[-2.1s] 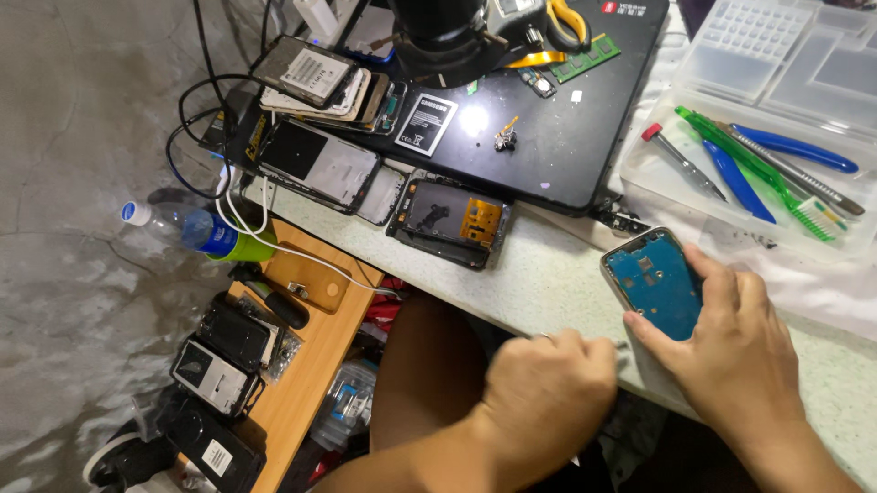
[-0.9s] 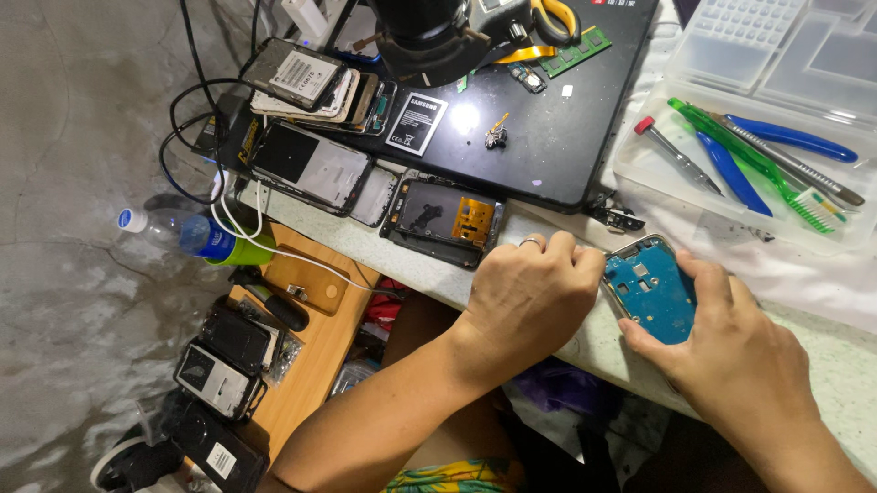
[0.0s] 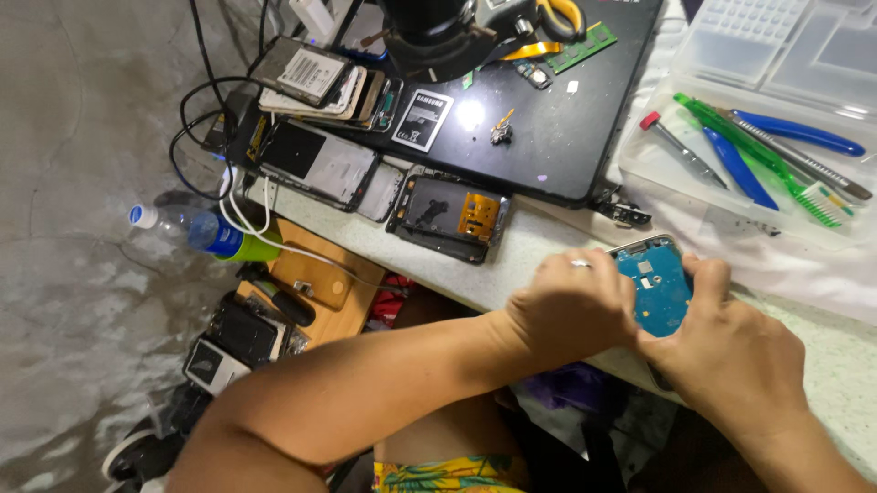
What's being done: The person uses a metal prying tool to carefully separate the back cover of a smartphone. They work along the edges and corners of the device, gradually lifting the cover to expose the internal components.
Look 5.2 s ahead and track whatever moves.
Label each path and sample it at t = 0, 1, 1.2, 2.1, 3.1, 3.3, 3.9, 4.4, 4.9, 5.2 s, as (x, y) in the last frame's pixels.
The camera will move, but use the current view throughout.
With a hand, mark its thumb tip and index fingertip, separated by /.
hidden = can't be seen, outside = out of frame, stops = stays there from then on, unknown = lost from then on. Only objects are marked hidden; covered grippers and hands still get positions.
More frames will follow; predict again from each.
thin metal prying tool: hidden (597, 244) (607, 252) (592, 258) (593, 270) (597, 270) hidden hidden (607, 260) (601, 263)
left hand: (610, 293)/(590, 275) (569, 244)/(576, 242) (582, 253)/(586, 246) (566, 267)/(577, 260) (565, 274)/(574, 273) (577, 282)/(580, 278) (591, 271)/(590, 267) (588, 266)/(589, 256) (584, 277)/(586, 259) (587, 282)/(581, 259)
right hand: (628, 307)/(702, 263) (624, 321)/(705, 266) (625, 322)/(707, 268) (631, 326)/(710, 267) (632, 326)/(706, 266) (631, 325)/(710, 261) (628, 318)/(711, 265) (630, 316)/(713, 262) (627, 313)/(710, 262) (623, 312)/(707, 266)

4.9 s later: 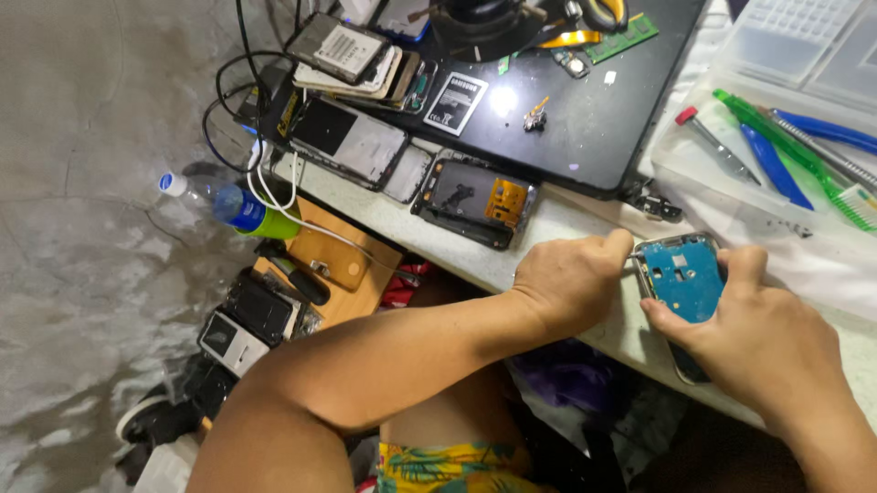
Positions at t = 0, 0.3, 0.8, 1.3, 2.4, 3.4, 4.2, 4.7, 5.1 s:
opened smartphone with blue circuit board: (689, 305) (686, 307) (685, 306) (690, 304) (651, 296) (631, 294) stops
thin metal prying tool: (632, 255) (626, 258) (627, 257) (625, 256) (591, 317) (581, 343) stops
left hand: (608, 270)/(611, 253) (610, 275)/(605, 253) (611, 270)/(608, 260) (604, 268)/(607, 252) (566, 314)/(577, 309) (555, 351)/(574, 337) stops
right hand: (649, 307)/(735, 262) (645, 307)/(731, 266) (644, 304)/(733, 267) (701, 279)/(727, 260) (835, 263)/(809, 282) (741, 319)/(745, 284) (729, 310)/(731, 297) (726, 313)/(729, 285) (725, 313)/(726, 284)

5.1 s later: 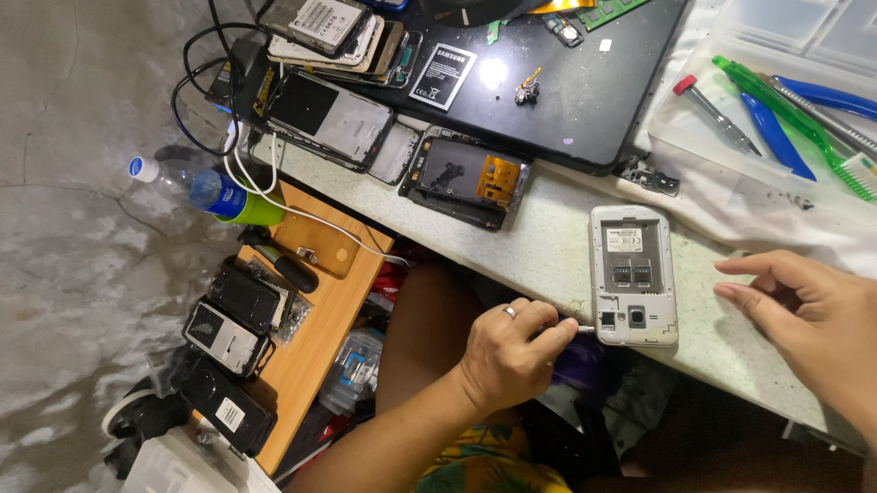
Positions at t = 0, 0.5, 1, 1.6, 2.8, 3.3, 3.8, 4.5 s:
opened smartphone with blue circuit board: (633, 275) (633, 275) (662, 258) (690, 241) (684, 273) (674, 285) (677, 275) (684, 283)
thin metal prying tool: (584, 329) (592, 331) (605, 303) (624, 230) (612, 240) (595, 226) (620, 224) hidden
left hand: (552, 338)/(574, 323) (562, 340)/(579, 326) (594, 311)/(590, 302) (613, 242)/(606, 236) (586, 254)/(593, 249) (554, 237)/(565, 229) (578, 238)/(589, 224) (615, 240)/(615, 232)
right hand: (725, 292)/(727, 262) (723, 299)/(727, 268) (706, 305)/(727, 230) (732, 237)/(733, 222) (712, 229)/(695, 216) (690, 242)/(681, 223) (640, 311)/(678, 221) (649, 308)/(674, 230)

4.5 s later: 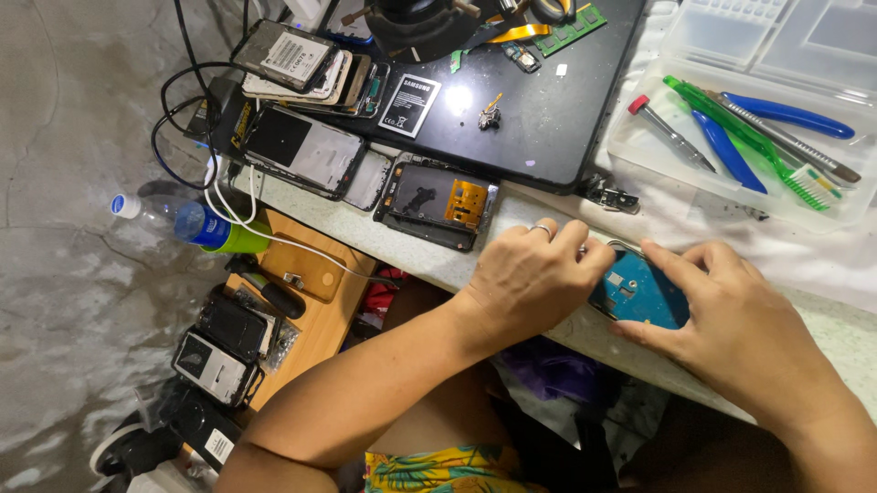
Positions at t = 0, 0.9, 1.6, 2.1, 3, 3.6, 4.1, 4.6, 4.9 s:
opened smartphone with blue circuit board: (660, 303) (675, 313) (708, 282) (705, 246) (706, 252) (690, 269) (637, 311) stops
thin metal prying tool: hidden hidden hidden (601, 258) (595, 251) (586, 298) (558, 300) (548, 291) (546, 293)
left hand: (586, 264)/(586, 257) (635, 274)/(624, 260) (581, 292)/(577, 281) (593, 288)/(582, 289) (561, 259)/(581, 246) (555, 303)/(563, 294) (542, 290)/(545, 283) (530, 290)/(536, 284) (524, 290)/(530, 291)
right hand: (627, 330)/(648, 250) (633, 309)/(663, 270) (745, 265)/(750, 215) (716, 223)/(761, 193) (712, 226)/(768, 195) (686, 231)/(713, 202) (584, 354)/(609, 250) (564, 354)/(581, 280) (565, 357)/(570, 284)

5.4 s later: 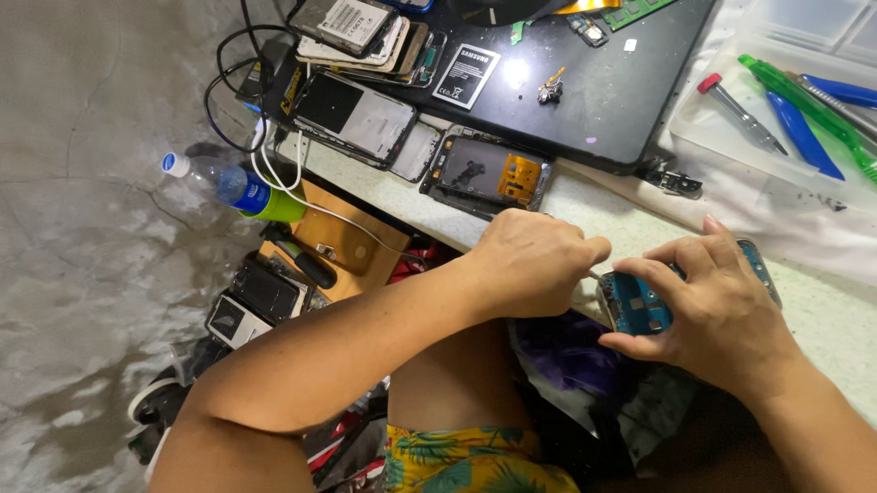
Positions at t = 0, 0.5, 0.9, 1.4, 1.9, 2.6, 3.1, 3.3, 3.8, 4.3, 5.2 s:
opened smartphone with blue circuit board: (685, 290) (688, 288) (687, 289) (688, 289) (687, 289) (688, 290) (689, 288) (685, 287) (686, 282) (695, 270) (696, 268)
thin metal prying tool: (593, 275) (594, 276) (593, 285) (593, 283) (598, 280) hidden hidden hidden (592, 266) (607, 236) (605, 246)
left hand: (576, 275)/(582, 262) (576, 281)/(576, 266) (578, 285)/(575, 282) (578, 284)/(577, 280) (569, 300)/(578, 284) (596, 281)/(581, 278) (637, 308)/(618, 302) (587, 268)/(573, 265) (576, 267)/(569, 263) (589, 240)/(587, 229) (590, 249)/(597, 239)
right hand: (608, 336)/(629, 261) (608, 337)/(629, 262) (609, 336)/(623, 265) (612, 337)/(624, 266) (614, 342)/(626, 265) (622, 354)/(632, 262) (614, 344)/(635, 259) (610, 345)/(622, 262) (608, 329)/(624, 252) (620, 312)/(644, 230) (621, 307)/(644, 224)

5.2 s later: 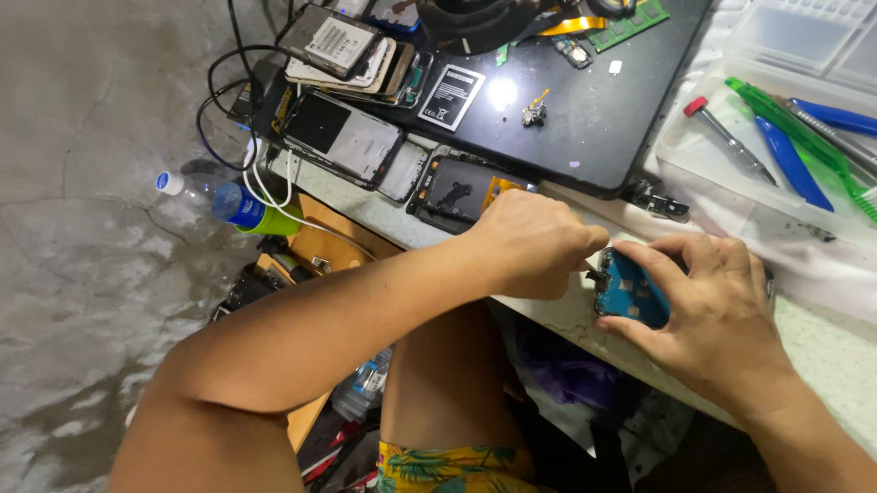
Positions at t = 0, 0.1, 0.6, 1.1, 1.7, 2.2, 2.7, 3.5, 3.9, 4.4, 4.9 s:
opened smartphone with blue circuit board: (677, 289) (680, 289) (678, 289) (679, 288) (676, 285) (664, 310) (659, 315) (670, 309) stops
thin metal prying tool: (588, 264) (590, 264) (566, 223) hidden hidden hidden (581, 312) hidden hidden (578, 299) (590, 294)
small black phone component: (595, 277) (596, 275) (587, 243) (578, 208) stops
left hand: (573, 268)/(580, 257) (578, 266)/(580, 252) (563, 238)/(539, 226) (547, 234)/(539, 234) (598, 265)/(586, 263) (563, 305)/(589, 289) (563, 320)/(570, 305) (578, 301)/(560, 301) (612, 327)/(595, 313) (553, 300)/(553, 295) (563, 300)/(558, 294)
right hand: (604, 327)/(626, 244) (607, 326)/(624, 249) (604, 324)/(630, 244) (606, 324)/(636, 240) (605, 319)/(634, 239) (623, 367)/(617, 276) (629, 368)/(609, 281) (606, 324)/(635, 253) (620, 302)/(638, 254) (596, 330)/(638, 260) (595, 323)/(640, 254)

